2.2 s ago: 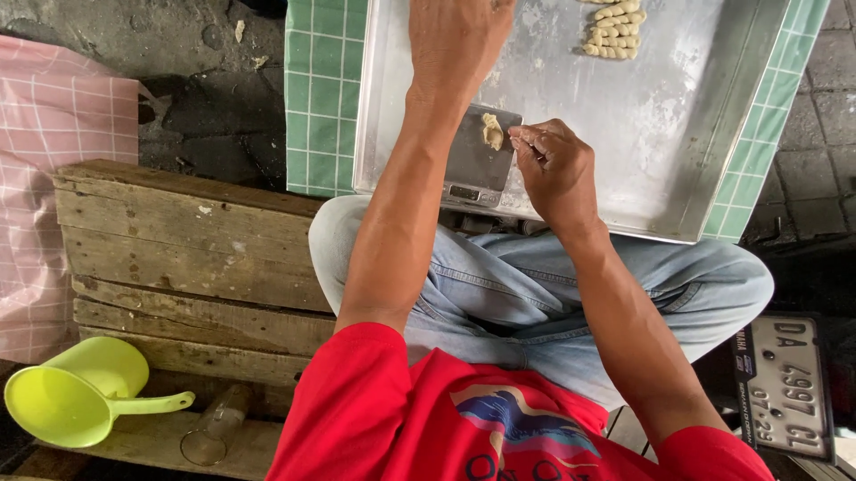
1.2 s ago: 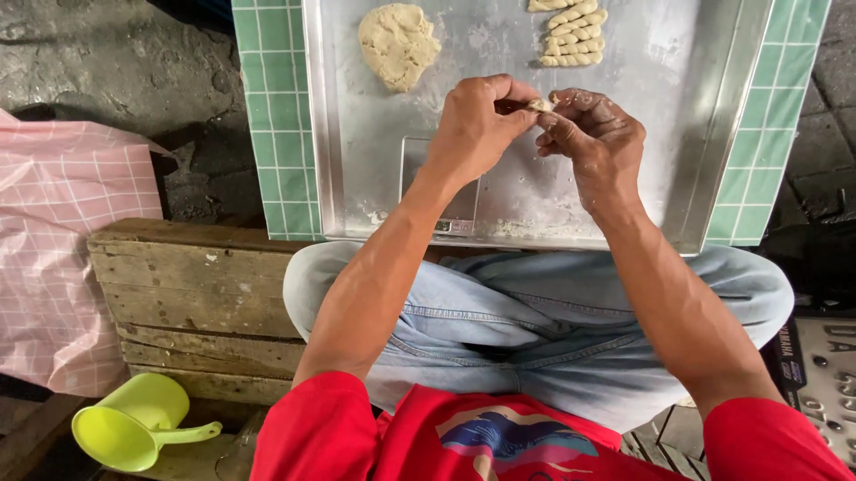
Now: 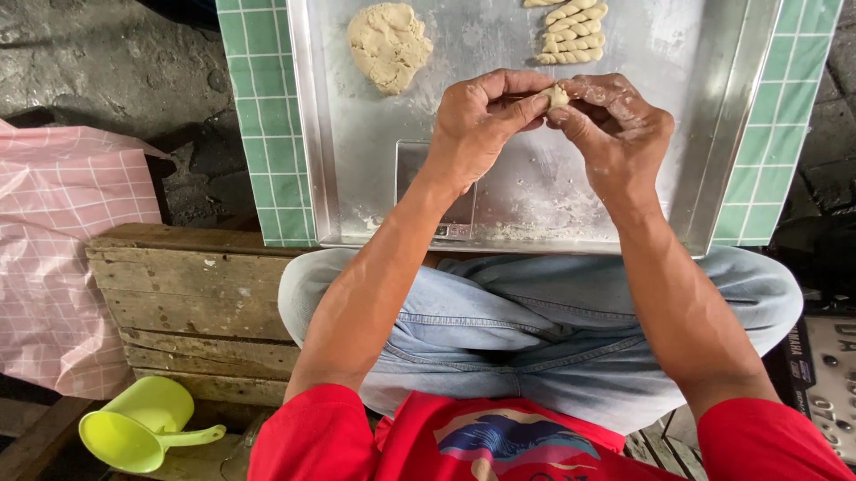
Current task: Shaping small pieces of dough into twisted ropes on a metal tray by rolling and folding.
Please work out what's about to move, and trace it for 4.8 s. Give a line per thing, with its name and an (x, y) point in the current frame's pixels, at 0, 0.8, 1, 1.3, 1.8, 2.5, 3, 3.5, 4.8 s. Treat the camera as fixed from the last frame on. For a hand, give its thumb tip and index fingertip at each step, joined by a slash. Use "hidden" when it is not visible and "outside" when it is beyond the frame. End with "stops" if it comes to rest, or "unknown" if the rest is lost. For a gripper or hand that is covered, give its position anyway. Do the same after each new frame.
small piece of dough: (558, 96) (558, 109) (550, 94) (556, 99) (546, 106) (558, 97) (557, 105) (535, 108) (547, 99)
left hand: (543, 105)/(548, 86) (548, 111)/(556, 98) (539, 108)/(547, 81) (535, 99)/(547, 93) (546, 94)/(545, 84) (541, 93)/(553, 98) (539, 99)/(550, 99) (552, 114)/(561, 120) (556, 120)/(559, 94)
right hand: (555, 116)/(567, 89) (547, 115)/(559, 104) (554, 117)/(561, 87) (565, 112)/(571, 98) (544, 115)/(556, 97) (547, 112)/(562, 93) (560, 118)/(569, 87) (528, 137)/(545, 98) (606, 93)/(594, 42)

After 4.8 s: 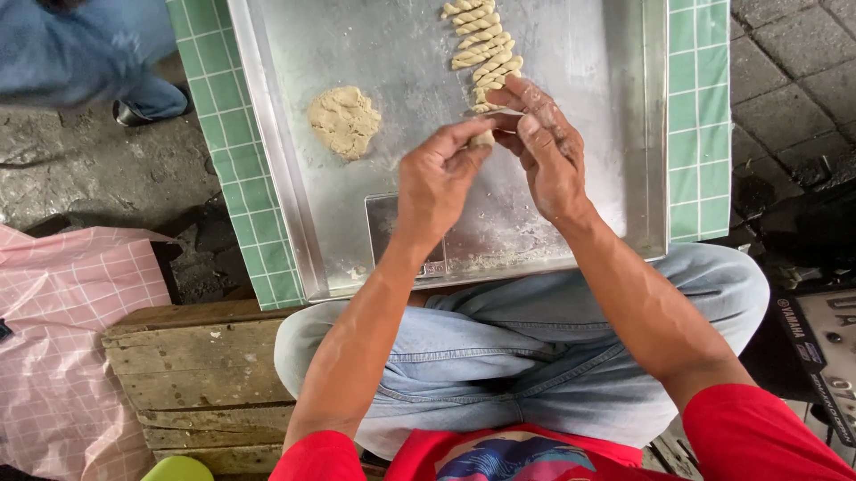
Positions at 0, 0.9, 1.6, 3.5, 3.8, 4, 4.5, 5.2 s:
left hand: (492, 156)/(490, 133) (506, 187)/(506, 127) (536, 214)/(541, 152) (510, 222)/(497, 212) (506, 224)/(495, 215) (504, 230)/(495, 222) (504, 239)/(493, 216) (509, 268)/(508, 257)
right hand: (527, 128)/(507, 88) (523, 173)/(510, 114) (551, 190)/(563, 113) unknown

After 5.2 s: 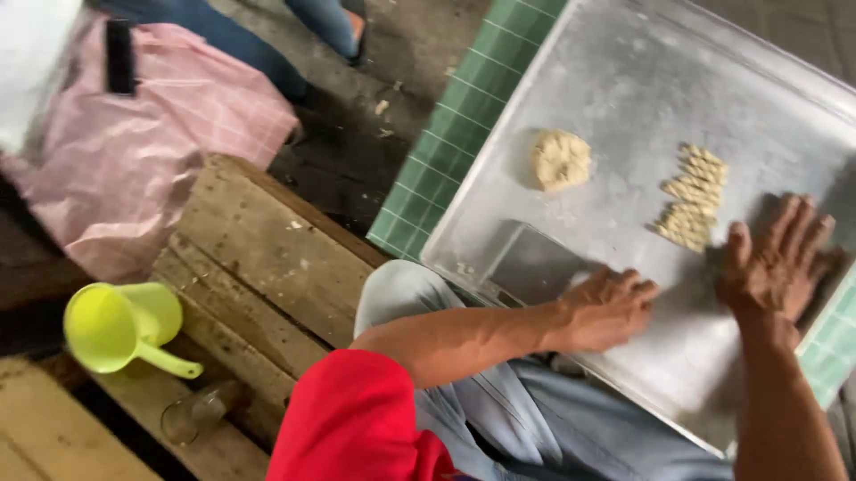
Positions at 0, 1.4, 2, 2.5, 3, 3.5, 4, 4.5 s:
left hand: (618, 328)/(623, 319) (776, 341)/(811, 293) unknown
right hand: (744, 234)/(790, 213) outside outside outside outside outside outside outside

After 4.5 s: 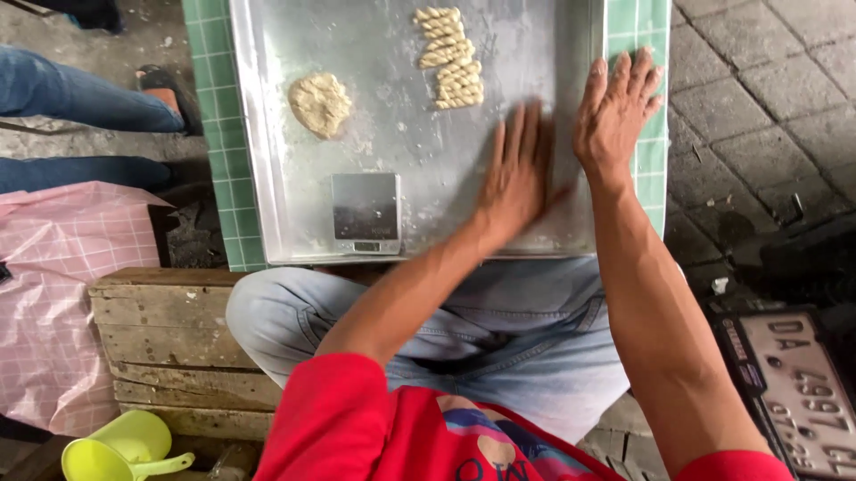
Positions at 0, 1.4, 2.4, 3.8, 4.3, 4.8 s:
small piece of dough: hidden hidden hidden (481, 168) (487, 183) (496, 157)
left hand: (576, 177)/(546, 116) (526, 221)/(526, 166) (472, 206)/(490, 161) (485, 221)/(469, 169) (465, 186)/(465, 186) (495, 194)/(485, 146)
right hand: (598, 71)/(622, 53) (587, 98)/(595, 79) (467, 202)/(504, 161) (484, 213)/(507, 166) (510, 187)/(510, 177) (486, 196)/(513, 145)

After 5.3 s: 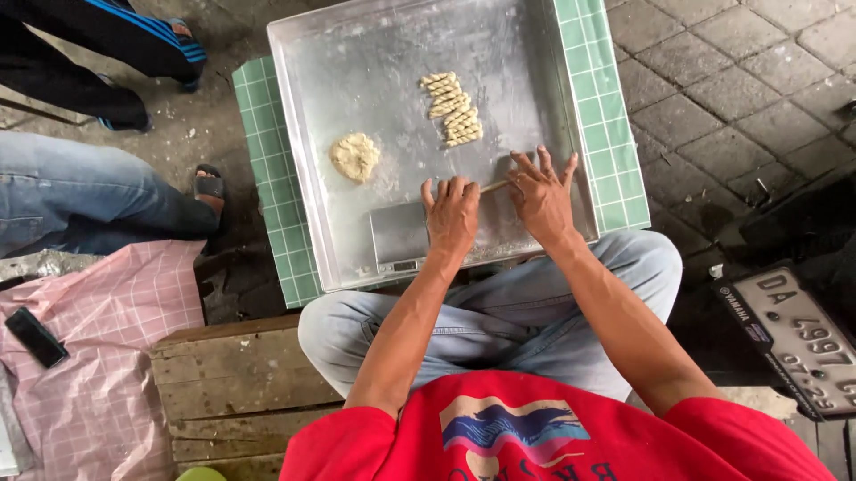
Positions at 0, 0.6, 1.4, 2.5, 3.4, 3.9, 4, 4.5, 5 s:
small piece of dough: (494, 186) (490, 186) (485, 186) (489, 190) (486, 175) (487, 197) (486, 197) (485, 172) (446, 146)
left hand: (475, 200)/(475, 194) (490, 188)/(484, 153) (456, 189)/(456, 194) (489, 223)/(476, 188) (488, 202)/(468, 163) (467, 221)/(457, 191) (468, 211)/(462, 194) (482, 194)/(477, 189) (439, 145)/(444, 130)
right hand: (509, 194)/(510, 180) (489, 177)/(500, 144) (513, 181)/(513, 177) (507, 217)/(513, 185) (486, 189)/(499, 151) (513, 210)/(521, 179) (524, 207)/(524, 187) (488, 175)/(493, 172) (464, 144)/(465, 140)

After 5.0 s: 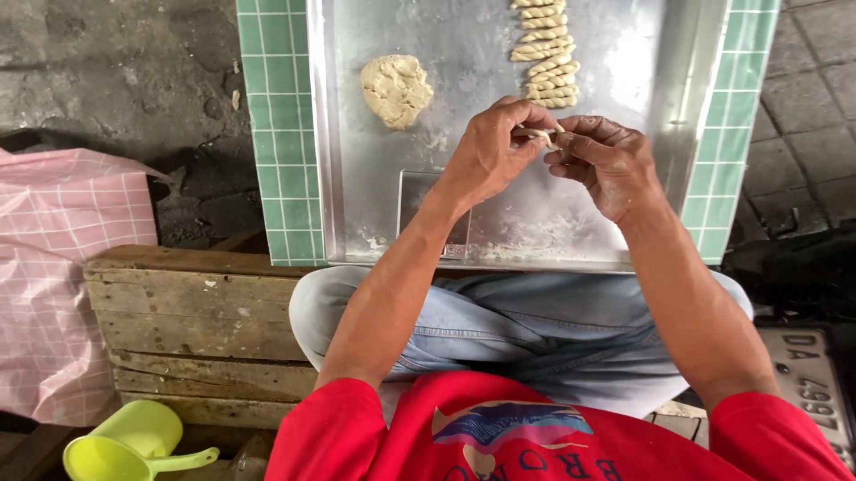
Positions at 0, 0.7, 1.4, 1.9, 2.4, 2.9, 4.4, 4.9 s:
small piece of dough: (544, 138) (561, 126) (560, 106) (559, 103) (559, 104) (551, 105) stops
left hand: (541, 141)/(556, 122) (560, 98)/(543, 99) (567, 116)/(559, 108) (562, 115)/(561, 105) (565, 110)/(548, 84) (554, 110)/(535, 76) (557, 101)/(545, 109) (555, 106)/(543, 96)
right hand: (566, 137)/(567, 128) (576, 128)/(568, 124) (577, 114)/(577, 114) (579, 110)/(583, 109) (572, 118)/(568, 112) (558, 121)/(564, 108) (557, 125)/(566, 105) (552, 126)/(565, 98)

